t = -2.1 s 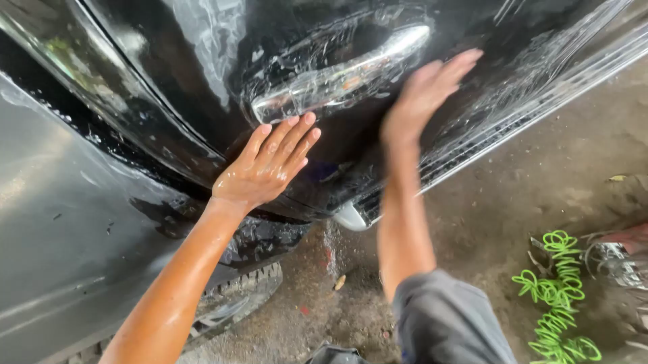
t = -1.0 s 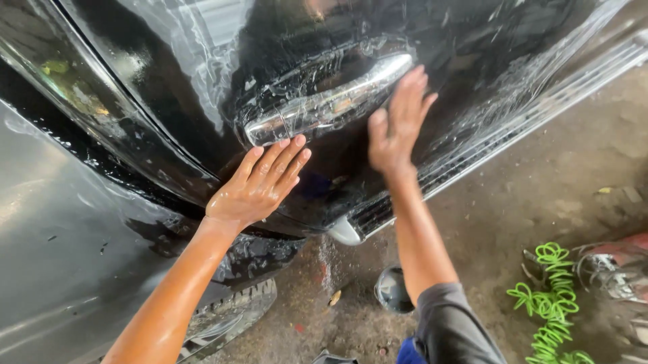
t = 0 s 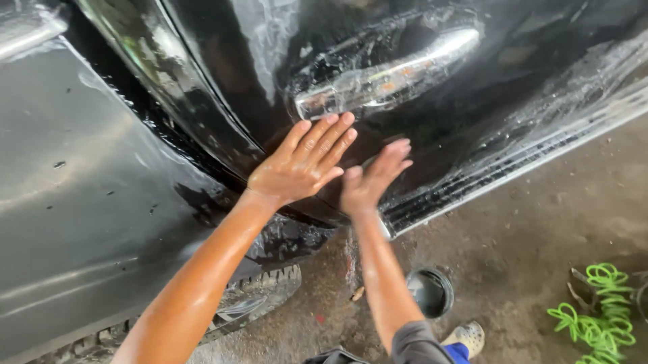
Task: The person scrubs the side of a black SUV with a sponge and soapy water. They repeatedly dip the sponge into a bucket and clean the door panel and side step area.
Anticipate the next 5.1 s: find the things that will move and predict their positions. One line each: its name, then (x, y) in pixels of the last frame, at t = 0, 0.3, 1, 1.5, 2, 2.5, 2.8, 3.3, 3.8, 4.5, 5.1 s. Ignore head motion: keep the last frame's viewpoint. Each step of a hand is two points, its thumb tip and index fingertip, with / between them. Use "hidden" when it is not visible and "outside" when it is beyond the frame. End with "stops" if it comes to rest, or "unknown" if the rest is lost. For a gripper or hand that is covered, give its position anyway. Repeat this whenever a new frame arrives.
grey and yellow sponge pad: (384, 159) (492, 99) (382, 182) (382, 186) (385, 195) (388, 177) hidden hidden hidden outside (609, 22)
left hand: (340, 170)/(352, 126) (346, 173)/(357, 128) (346, 174)/(359, 126) (345, 168)/(355, 124) (347, 169)/(357, 126) (348, 164)/(361, 121) (346, 166)/(360, 124) (325, 150)/(334, 105) (324, 147)/(335, 108) (435, 70)/(401, 58) (450, 84)/(413, 85)
right hand: (352, 167)/(393, 147) (489, 101)/(518, 90) (364, 184)/(398, 176) (367, 185)/(401, 180) (394, 187)/(420, 184) (366, 181)/(401, 173) (525, 102)/(547, 99) (587, 46)/(619, 38) (627, 14)/(626, 9) (527, 36)/outside (584, 51)/(589, 13)

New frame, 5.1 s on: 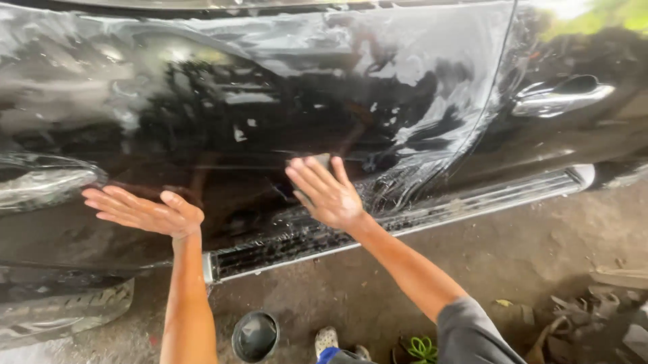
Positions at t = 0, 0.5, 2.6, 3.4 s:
grey and yellow sponge pad: (313, 175) (347, 272) (388, 226) (348, 233)
left hand: (161, 186)/(104, 182) (341, 274)/(337, 265) (378, 228)/(381, 223) (357, 238)/(366, 224)
right hand: (297, 190)/(289, 165) (350, 266)/(343, 257) (423, 194)/(436, 189) (439, 204)/(443, 199)

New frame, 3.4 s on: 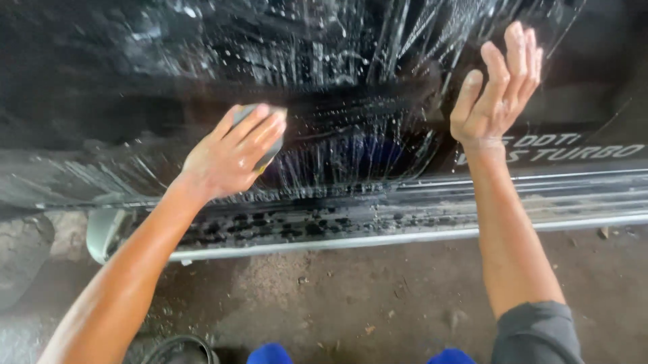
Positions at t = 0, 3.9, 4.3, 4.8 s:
grey and yellow sponge pad: (258, 134) (296, 133) (306, 115) (361, 128)
left hand: (285, 160)/(301, 121) (308, 164)/(317, 116) (342, 135)/(326, 95) (370, 164)/(390, 129)
right hand: (475, 73)/(488, 48) (496, 211)/(561, 149) (413, 129)/(435, 90) (480, 114)/(509, 90)

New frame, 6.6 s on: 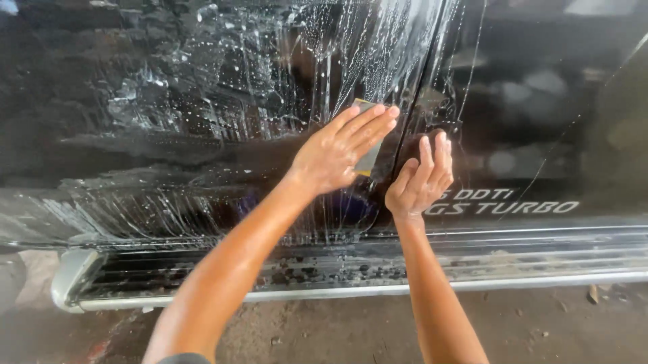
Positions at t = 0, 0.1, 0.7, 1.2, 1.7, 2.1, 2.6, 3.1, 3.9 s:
grey and yellow sponge pad: (368, 136) (365, 159) (378, 98) (413, 30) (415, 14) (417, 32) (249, 270) (298, 231) (381, 163)
left hand: (365, 167)/(393, 117) (372, 192)/(385, 140) (404, 117)/(405, 68) (439, 58)/outside (444, 39)/outside (443, 44)/(424, 2) (263, 279)/(258, 245) outside (243, 171)/(214, 131)
right hand: (416, 160)/(426, 137) (412, 161)/(424, 137) (410, 157)/(419, 134) (413, 157)/(423, 137) (412, 160)/(421, 139) (414, 161)/(423, 141) (401, 177)/(418, 155) (437, 335)/(437, 319) (387, 185)/(387, 145)

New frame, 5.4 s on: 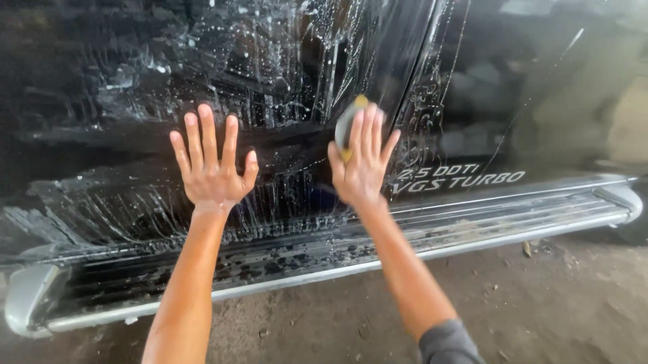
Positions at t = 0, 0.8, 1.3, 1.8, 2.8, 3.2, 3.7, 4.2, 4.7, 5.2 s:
grey and yellow sponge pad: (355, 127) (365, 82) (358, 118) (363, 113) (350, 174) (360, 187) (338, 181) (334, 175) (326, 157) (304, 156)
left hand: (248, 148)/(229, 113) (240, 151)/(223, 115) (243, 153)/(224, 117) (242, 153)/(223, 118) (234, 159)/(216, 126) (228, 163)/(209, 130) (224, 164)/(206, 130) (220, 166)/(207, 131) (217, 164)/(205, 128) (217, 162)/(202, 127)
right hand: (331, 144)/(364, 112) (336, 105)/(374, 70) (334, 136)/(367, 104) (338, 136)/(375, 102) (339, 191)/(337, 165) (350, 200)/(344, 177) (329, 202)/(327, 179) (323, 197)/(327, 172) (311, 182)/(312, 153) (292, 182)/(292, 155)

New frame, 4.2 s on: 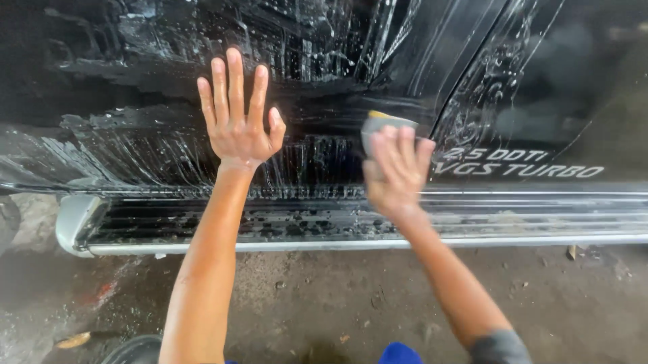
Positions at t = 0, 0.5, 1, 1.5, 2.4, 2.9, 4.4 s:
grey and yellow sponge pad: (388, 138) (382, 117) (358, 111) (370, 110) (400, 137) (418, 84) (419, 130)
left hand: (270, 109)/(262, 68) (268, 106)/(260, 63) (268, 105)/(258, 62) (264, 102)/(260, 60) (263, 104)/(251, 61) (258, 103)/(249, 60) (256, 97)/(246, 51)
right hand: (370, 160)/(382, 133) (361, 143)/(367, 109) (340, 139)/(345, 108) (371, 141)/(371, 118) (382, 156)/(393, 130) (412, 114)/(410, 85) (396, 148)/(417, 124)

